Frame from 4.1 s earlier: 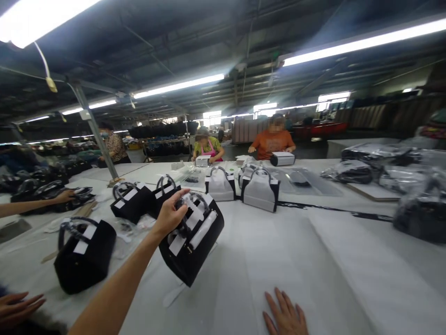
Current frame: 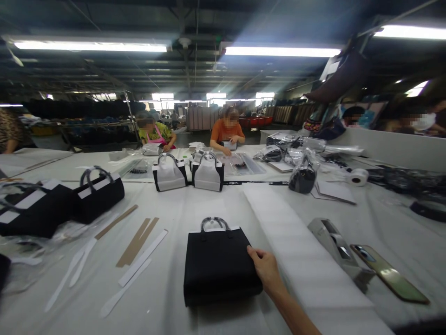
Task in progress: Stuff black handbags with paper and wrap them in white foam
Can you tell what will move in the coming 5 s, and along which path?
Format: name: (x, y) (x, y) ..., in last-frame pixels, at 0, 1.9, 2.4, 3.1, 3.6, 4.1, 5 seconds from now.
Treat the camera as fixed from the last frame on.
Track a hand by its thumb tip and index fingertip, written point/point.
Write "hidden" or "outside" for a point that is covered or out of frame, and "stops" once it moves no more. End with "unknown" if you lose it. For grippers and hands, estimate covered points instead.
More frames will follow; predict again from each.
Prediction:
black handbag: (220, 265) (220, 258) (219, 254) (217, 258) (213, 263) (213, 260) (215, 266)
white foam sheet: (217, 315) (217, 209) (220, 215) (219, 220) (219, 222) (216, 222) (221, 224)
right hand: (247, 245)/(243, 251) (231, 218)/(224, 217) (228, 225)/(226, 227) (221, 228)/(217, 221) (217, 229)/(216, 231) stops

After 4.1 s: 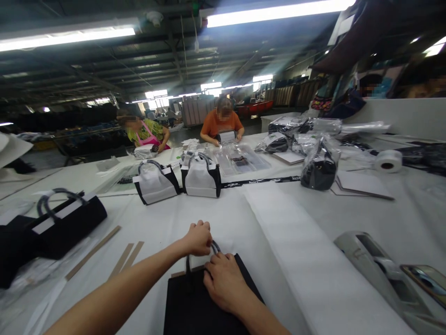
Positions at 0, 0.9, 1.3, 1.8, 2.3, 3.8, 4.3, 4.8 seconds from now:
black handbag: (209, 298) (210, 311) (211, 304) (214, 328) stops
white foam sheet: (207, 250) (211, 256) (206, 267) (207, 280) (210, 277) (209, 329) (206, 330) outside
left hand: (209, 250)/(208, 249) (202, 262)/(206, 263) (189, 295)/(198, 276) (188, 303)/(194, 311) unknown
right hand: (206, 270)/(207, 276) (209, 271)/(205, 273) (218, 262)/(225, 248) (226, 266)/(225, 271) (232, 277)/(225, 255) outside outside/(229, 333) outside

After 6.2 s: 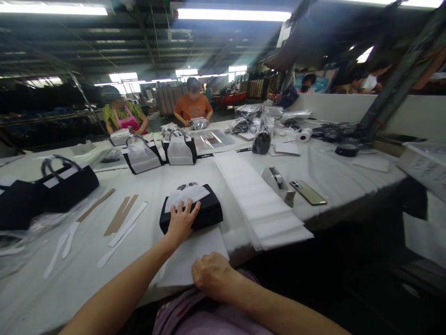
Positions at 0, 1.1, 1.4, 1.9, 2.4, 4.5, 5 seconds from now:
white foam sheet: (194, 256) (196, 215) stops
piece of clear tape: hidden hidden hidden hidden hidden (284, 184) (296, 193)
left hand: (191, 226)/(199, 201) (183, 209)/(191, 206) (186, 210)/(182, 211) (185, 205)/(179, 211) (207, 222)/(201, 199) unknown
right hand: (199, 273)/(199, 275) (193, 212)/(202, 207) (194, 208)/(203, 207) (194, 206)/(204, 206) (196, 203)/(203, 207) (284, 182)/(288, 185) (296, 191)/(299, 196)

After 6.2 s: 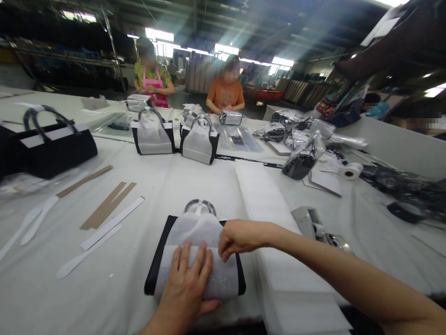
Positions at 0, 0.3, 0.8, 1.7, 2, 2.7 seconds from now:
piece of clear tape: (221, 255) (223, 256) (217, 247) (220, 248) (220, 248) hidden
left hand: (211, 294)/(213, 251) (211, 294)/(211, 250) (223, 302)/(222, 251) (209, 288)/(221, 255) (212, 289)/(219, 259) (181, 288)/(188, 258)
right hand: (225, 260)/(223, 262) (226, 261)/(227, 266) (218, 250)/(220, 250) (228, 224)/(230, 221) (219, 284)/(211, 260) (186, 279)/(182, 246)

